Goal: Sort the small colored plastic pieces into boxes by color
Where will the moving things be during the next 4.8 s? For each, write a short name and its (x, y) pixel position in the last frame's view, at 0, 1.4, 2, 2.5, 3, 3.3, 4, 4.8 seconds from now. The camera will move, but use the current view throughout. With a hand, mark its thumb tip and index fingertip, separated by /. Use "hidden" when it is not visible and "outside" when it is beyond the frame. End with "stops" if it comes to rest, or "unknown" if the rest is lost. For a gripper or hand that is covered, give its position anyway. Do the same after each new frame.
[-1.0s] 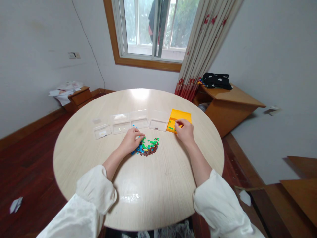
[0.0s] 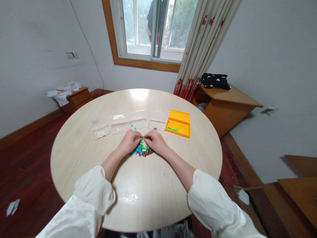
larger green plastic piece: hidden hidden hidden hidden (153, 138) (157, 128) (177, 120) (180, 126)
right hand: (145, 139)/(143, 140) (175, 126)/(173, 124) (154, 140)/(152, 140) (152, 143)/(152, 144) (153, 137)/(152, 138) (156, 128)/(156, 129) (177, 121)/(179, 118) (162, 128)/(158, 128)

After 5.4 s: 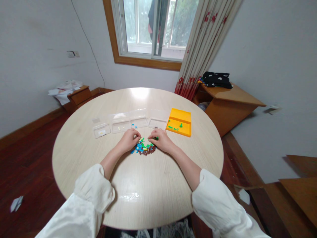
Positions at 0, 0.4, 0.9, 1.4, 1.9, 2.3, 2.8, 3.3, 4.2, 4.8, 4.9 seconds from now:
left hand: (139, 137)/(140, 139) (139, 134)/(140, 135) (144, 134)/(140, 133) (146, 136)/(140, 134) (147, 137)/(141, 136) (137, 131)/(137, 133) (136, 135)/(140, 135) (142, 137)/(143, 139) (140, 135)/(141, 139) (144, 141)/(145, 140) (143, 141)/(145, 140)
right hand: (148, 140)/(148, 140) (151, 136)/(147, 135) (150, 135)/(146, 135) (148, 136)/(145, 134) (146, 137)/(144, 138) (172, 124)/(170, 124) (170, 126)/(167, 126) (158, 139)/(156, 139) (159, 138)/(158, 139) (175, 125)/(173, 124) (170, 127)/(167, 126)

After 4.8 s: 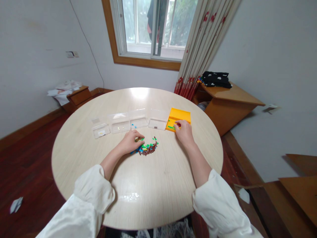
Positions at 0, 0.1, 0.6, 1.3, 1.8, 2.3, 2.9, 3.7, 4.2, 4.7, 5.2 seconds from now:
small green plastic piece: (153, 139) (153, 139) (154, 139) (153, 139) (163, 124) hidden hidden hidden hidden hidden hidden
left hand: (144, 141)/(145, 140) (143, 141)/(145, 140) (141, 139)/(144, 140) (141, 137)/(143, 139) (141, 140)/(142, 140) (139, 136)/(141, 137) (136, 135)/(140, 135) (141, 138)/(139, 138) (139, 138)/(139, 140) (141, 137)/(142, 139) (146, 133)/(144, 134)
right hand: (175, 125)/(173, 124) (170, 126)/(168, 126) (157, 140)/(154, 140) (155, 139)/(151, 140) (165, 127)/(163, 127) (175, 125)/(174, 121) (145, 140)/(142, 138) (146, 139)/(144, 141) (176, 123)/(172, 124) (174, 123)/(171, 121) (146, 136)/(145, 131)

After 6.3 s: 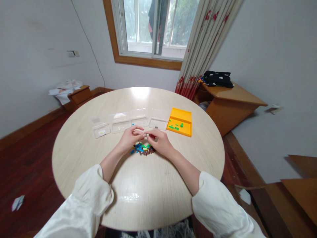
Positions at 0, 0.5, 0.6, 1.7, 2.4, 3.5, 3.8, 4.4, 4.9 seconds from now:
small green plastic piece: (147, 134) (153, 129) (166, 121) hidden hidden hidden hidden hidden hidden
small green plastic piece: hidden hidden hidden (152, 145) (151, 144) (165, 124) (180, 119) hidden hidden
left hand: (147, 136)/(143, 131) (144, 131)/(140, 131) (139, 128)/(138, 129) (135, 133)/(136, 136) (135, 133)/(135, 136) (147, 140)/(147, 144) (146, 143)/(147, 144) (145, 146)/(148, 148) (145, 146)/(147, 149)
right hand: (148, 137)/(143, 134) (154, 131)/(151, 130) (166, 124)/(163, 122) (158, 135)/(155, 136) (153, 145)/(151, 146) (165, 124)/(166, 122) (179, 119)/(179, 119) (161, 138)/(159, 136) (160, 144)/(156, 144)

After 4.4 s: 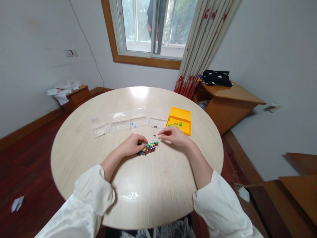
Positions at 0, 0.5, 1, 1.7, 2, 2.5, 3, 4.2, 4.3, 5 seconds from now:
left hand: (145, 145)/(148, 147) (144, 145)/(146, 148) (144, 141)/(145, 144) (142, 134)/(141, 136) (133, 129)/(134, 130) (133, 133)/(138, 133) (132, 134)/(136, 134) (134, 133)/(136, 134) (135, 133)/(136, 133) (128, 125)/(129, 127)
right hand: (161, 137)/(159, 136) (159, 143)/(155, 144) (154, 140)/(151, 140) (151, 139)/(149, 139) (151, 137)/(148, 137) (150, 141)/(151, 139) (149, 141)/(150, 140) (150, 140)/(152, 139) stops

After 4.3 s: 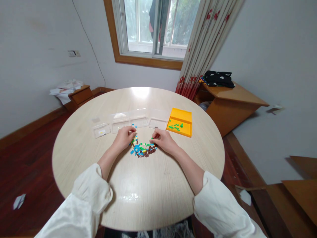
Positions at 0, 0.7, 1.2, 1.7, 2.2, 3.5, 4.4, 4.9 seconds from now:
left hand: (135, 133)/(137, 133) (128, 126)/(129, 128) (131, 126)/(131, 125) (135, 128)/(132, 126) (136, 128)/(133, 127) (136, 130)/(134, 129) (137, 130)/(135, 130) (138, 132)/(135, 131)

